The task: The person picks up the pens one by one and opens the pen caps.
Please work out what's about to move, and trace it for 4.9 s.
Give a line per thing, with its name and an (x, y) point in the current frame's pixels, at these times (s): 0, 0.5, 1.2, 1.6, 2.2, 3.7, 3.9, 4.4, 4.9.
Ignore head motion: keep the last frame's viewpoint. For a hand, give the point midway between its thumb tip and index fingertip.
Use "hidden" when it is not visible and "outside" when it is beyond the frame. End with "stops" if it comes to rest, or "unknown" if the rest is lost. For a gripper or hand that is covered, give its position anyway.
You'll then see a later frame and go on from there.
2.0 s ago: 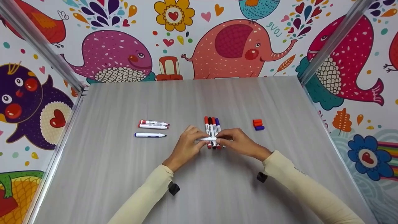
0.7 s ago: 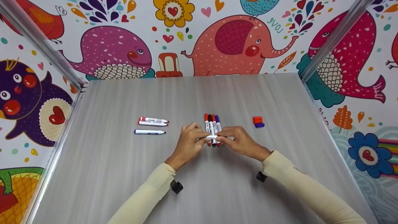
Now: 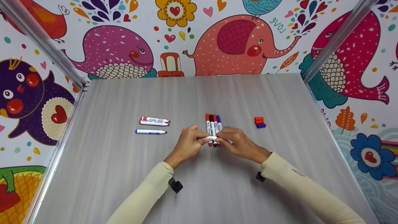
white marker with black tip: (210, 138) (215, 139) (213, 143) (213, 143) (212, 139) (197, 135) (193, 136) (180, 138) (171, 140)
black marker cap: hidden hidden hidden hidden hidden (237, 125) (239, 127) (243, 132) (249, 131)
left hand: (211, 140) (215, 141) (215, 146) (215, 145) (217, 143) (200, 138) (196, 141) (183, 142) (171, 143)
right hand: (215, 144) (220, 145) (217, 147) (217, 147) (216, 144) (232, 131) (233, 132) (239, 139) (246, 136)

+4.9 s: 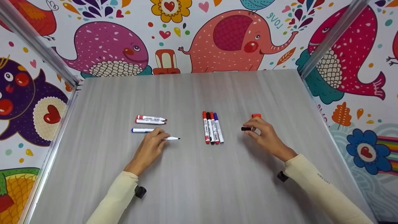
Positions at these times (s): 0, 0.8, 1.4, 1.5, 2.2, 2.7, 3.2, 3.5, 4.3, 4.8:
white marker with black tip: (168, 139) (155, 140) (151, 139) (151, 138) (152, 138) (152, 135) (153, 133) stops
black marker cap: (246, 129) (252, 131) (257, 131) (258, 130) (261, 129) (260, 127) stops
white marker with blue end: (144, 130) (144, 130) (144, 130) (144, 130) (152, 130) (153, 128) (153, 125) stops
left hand: (168, 142) (154, 143) (149, 142) (149, 142) (150, 140) (150, 137) (151, 135) stops
right hand: (244, 134) (250, 136) (256, 135) (257, 135) (260, 132) stops

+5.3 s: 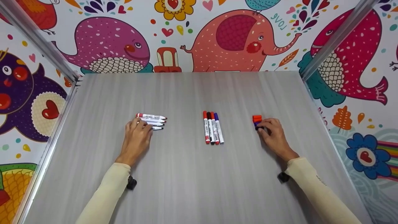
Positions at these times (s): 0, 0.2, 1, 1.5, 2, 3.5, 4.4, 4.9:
left hand: (151, 131) (153, 134) (168, 141) (179, 143) (190, 145) (203, 143) (203, 142) (206, 141)
right hand: (258, 131) (258, 131) (251, 128) (242, 126) (234, 125) (218, 122) (210, 120) (208, 120)

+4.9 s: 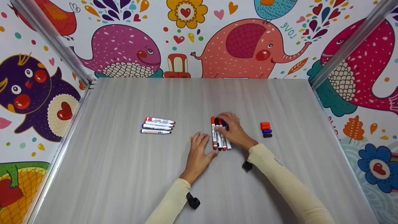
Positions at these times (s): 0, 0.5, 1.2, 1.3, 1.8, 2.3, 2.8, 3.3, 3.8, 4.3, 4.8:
white marker with red end: (214, 136) (214, 136) (214, 135) (214, 135) (212, 135) (211, 135) (208, 136) (212, 136) (215, 139) (216, 143) (215, 145)
red marker cap: (213, 120) (213, 120) (213, 120) (213, 120) (214, 119) (220, 120) (225, 129) (228, 137) (228, 142) (227, 145) (226, 146)
left hand: (214, 146) (215, 147) (216, 146) (216, 146) (211, 144) (207, 144) (208, 141) (213, 141) (215, 143) (216, 146) (216, 147)
right hand: (216, 125) (212, 124) (211, 125) (211, 125) (212, 122) (217, 124) (219, 133) (222, 141) (224, 145) (223, 149) (221, 149)

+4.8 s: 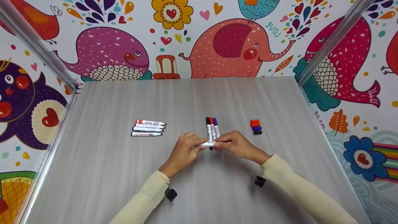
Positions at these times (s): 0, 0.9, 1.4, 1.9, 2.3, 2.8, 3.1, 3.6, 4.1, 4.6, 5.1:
white marker with red end: (206, 144) (200, 143) (194, 142) (186, 141) (178, 142) (167, 144) (163, 144) (155, 143) (151, 142) (150, 140) (151, 139)
red marker cap: (218, 145) (222, 136) (226, 136) (230, 137) (234, 140) (244, 140) (247, 138) (252, 138) (258, 137) stops
left hand: (208, 147) (202, 147) (197, 146) (187, 145) (178, 146) (166, 148) (162, 148) (152, 146) (148, 145) stops
right hand: (212, 148) (216, 142) (220, 142) (227, 143) (232, 146) (242, 145) (245, 144) (250, 143) (257, 141) stops

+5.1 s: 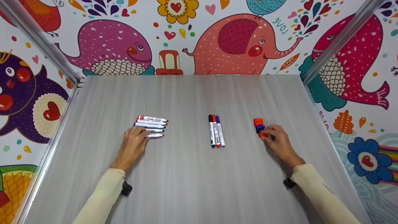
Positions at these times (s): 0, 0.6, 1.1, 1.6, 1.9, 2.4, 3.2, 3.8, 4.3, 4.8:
white marker with red end: (153, 135) (154, 135) (152, 135) (151, 135) (151, 134) (151, 134) (153, 134) (143, 134) stops
left hand: (149, 138) (149, 138) (149, 137) (149, 138) (149, 137) (149, 136) (153, 136) (168, 139) (176, 144) (193, 149)
right hand: (261, 138) (260, 138) (260, 138) (260, 138) (261, 138) (261, 138) (258, 135) (249, 134) (239, 134) (232, 133)

